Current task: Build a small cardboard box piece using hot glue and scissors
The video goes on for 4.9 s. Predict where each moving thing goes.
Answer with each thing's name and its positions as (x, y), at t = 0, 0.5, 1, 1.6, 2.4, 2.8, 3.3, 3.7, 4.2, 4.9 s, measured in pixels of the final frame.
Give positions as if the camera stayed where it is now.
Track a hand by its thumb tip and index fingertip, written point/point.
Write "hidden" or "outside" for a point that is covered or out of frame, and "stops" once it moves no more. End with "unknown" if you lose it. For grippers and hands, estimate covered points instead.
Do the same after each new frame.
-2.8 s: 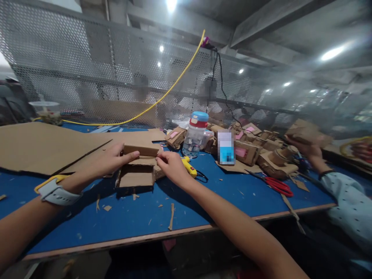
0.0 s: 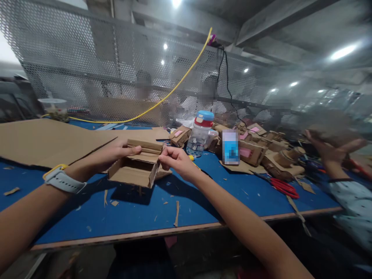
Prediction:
small open cardboard box: (136, 165) (139, 164) (139, 164) (139, 164) (143, 166) (143, 165) (142, 162) (139, 167) (139, 171) (137, 173)
right hand: (156, 156)/(163, 162) (157, 155)/(164, 158) (158, 155)/(165, 157) (159, 156)/(162, 158) (164, 160)/(170, 162) (157, 155)/(167, 161) (157, 150)/(166, 157) (155, 163)/(158, 155) (153, 174)/(146, 152) (155, 173)/(144, 153)

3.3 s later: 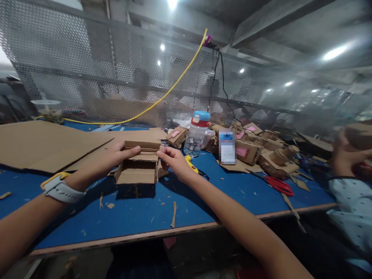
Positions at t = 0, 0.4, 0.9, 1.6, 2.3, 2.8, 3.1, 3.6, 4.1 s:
small open cardboard box: (138, 164) (136, 169) (135, 172) (133, 174) (134, 172) (128, 170) (129, 169) (125, 164) (132, 167)
yellow hot glue gun: (189, 163) (189, 163) (189, 163) (189, 163) (189, 163) (181, 161) stops
left hand: (144, 147)/(144, 145) (144, 151)/(149, 153) (145, 151)/(149, 159) (143, 152)/(147, 162) (144, 158)/(144, 159) (133, 154)/(133, 149) (132, 153)/(132, 150) (125, 147)/(125, 145) (142, 156)/(145, 155)
right hand: (153, 151)/(162, 158) (151, 164)/(155, 156) (149, 175)/(143, 153) (152, 174)/(141, 154) (152, 172)/(141, 154) (184, 169)/(187, 162) (188, 167)/(189, 165) (190, 177)/(191, 177) (190, 173)/(189, 171)

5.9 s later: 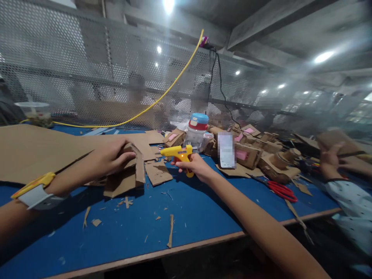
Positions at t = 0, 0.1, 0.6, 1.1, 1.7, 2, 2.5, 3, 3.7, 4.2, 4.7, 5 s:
small open cardboard box: hidden (133, 171) (141, 168) (144, 174) stops
yellow hot glue gun: (180, 153) (182, 151) (191, 143) (182, 157) (178, 159) (178, 159) (179, 159) (181, 159) (182, 158) (182, 159) stops
right hand: (173, 165)/(173, 161) (175, 163)/(176, 159) (179, 157)/(181, 154) (169, 174)/(175, 167) (166, 173)/(171, 167) (167, 172)/(171, 169) (166, 171)/(169, 168) (168, 171)/(173, 166) (170, 170)/(175, 165) (170, 171)/(175, 165) (171, 171)/(177, 166) (171, 172)/(179, 168)

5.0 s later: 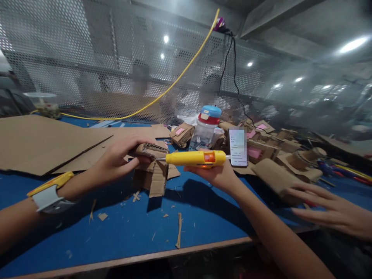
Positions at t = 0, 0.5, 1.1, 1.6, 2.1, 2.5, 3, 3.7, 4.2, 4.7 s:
small open cardboard box: (152, 169) (151, 168) (151, 165) (151, 165) (151, 164) (150, 165) (151, 165) (151, 164) (151, 163) (142, 161)
yellow hot glue gun: (196, 158) (196, 160) (192, 156) (193, 156) (194, 155) (193, 157) (193, 159) (192, 161) (192, 160) (202, 144)
left hand: (142, 154)/(154, 147) (143, 154)/(153, 146) (143, 151)/(145, 147) (144, 150)/(146, 147) (145, 150)/(145, 146) (145, 149)/(147, 145) (145, 149)/(148, 145) (144, 150)/(148, 144) (146, 150)/(146, 147) (140, 147)/(132, 133)
right hand: (181, 168)/(189, 164) (182, 171)/(188, 164) (180, 171)/(184, 162) (180, 170)/(182, 160) (180, 169)/(183, 159) (179, 169)/(183, 159) (178, 169)/(186, 164) (178, 171)/(185, 166) (180, 168)/(193, 168) (191, 149)/(195, 149)

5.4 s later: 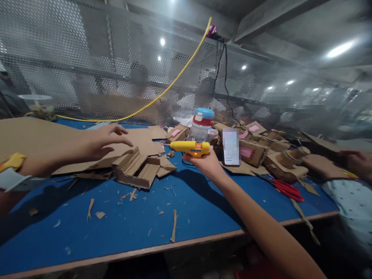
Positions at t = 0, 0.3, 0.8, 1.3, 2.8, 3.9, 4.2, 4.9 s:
small open cardboard box: (137, 169) (140, 161) (146, 148) (153, 150) (153, 149) (155, 148) (156, 150) (152, 150)
yellow hot glue gun: (191, 147) (189, 149) (194, 149) (186, 159) (192, 156) (195, 153) (196, 152) (189, 152)
right hand: (181, 157)/(183, 152) (178, 158)/(182, 152) (178, 156)/(182, 155) (171, 170)/(177, 163) (176, 165)/(181, 160) (181, 160)/(187, 158) (180, 157)/(187, 154) unknown

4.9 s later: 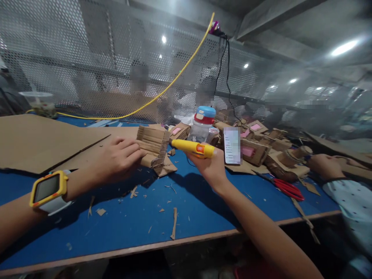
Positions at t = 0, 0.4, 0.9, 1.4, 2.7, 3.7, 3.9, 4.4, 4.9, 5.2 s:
small open cardboard box: (152, 148) (133, 129) (135, 131) (138, 133) (146, 140) (131, 133) (131, 134) (131, 133) (140, 136) (156, 146)
yellow hot glue gun: (190, 150) (187, 150) (182, 156) (185, 157) stops
left hand: (139, 157)/(143, 159) (128, 139)/(126, 140) (129, 140)/(127, 143) (129, 142)/(130, 144) (131, 150)/(137, 150) (127, 143)/(125, 142) (127, 143)/(125, 143) (128, 143)/(125, 143) (130, 144)/(134, 143) (134, 156)/(147, 155)

